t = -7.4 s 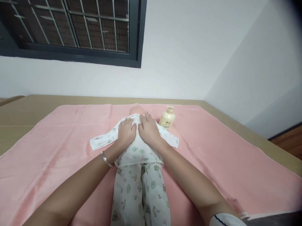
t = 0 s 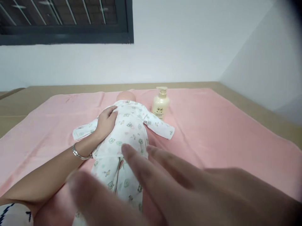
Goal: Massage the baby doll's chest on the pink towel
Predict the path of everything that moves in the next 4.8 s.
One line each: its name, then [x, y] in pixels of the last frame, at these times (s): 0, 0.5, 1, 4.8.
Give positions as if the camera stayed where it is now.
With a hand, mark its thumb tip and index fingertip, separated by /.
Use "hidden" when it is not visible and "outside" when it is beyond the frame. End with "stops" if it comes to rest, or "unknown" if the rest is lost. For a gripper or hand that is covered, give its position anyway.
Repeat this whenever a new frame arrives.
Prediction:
left hand: [116, 111]/[118, 106] [141, 84]/[151, 89] [139, 77]/[153, 84] outside/[28, 41]

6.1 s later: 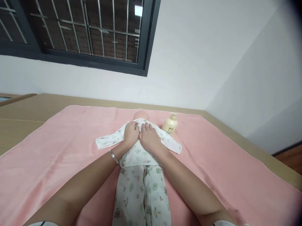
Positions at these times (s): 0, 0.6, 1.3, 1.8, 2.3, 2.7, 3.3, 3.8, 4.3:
left hand: [136, 125]/[139, 124] [139, 126]/[138, 127] [141, 129]/[141, 126] [139, 126]/[140, 124] [141, 131]/[139, 129] [139, 127]/[138, 127] [139, 127]/[139, 127] [138, 125]/[139, 129] [140, 127]/[141, 125]
right hand: [140, 131]/[143, 123] [143, 130]/[144, 129] [145, 128]/[145, 128] [144, 129]/[145, 131] [145, 127]/[145, 127] [143, 128]/[141, 129] [143, 128]/[142, 127] [140, 131]/[140, 125] [144, 126]/[143, 127]

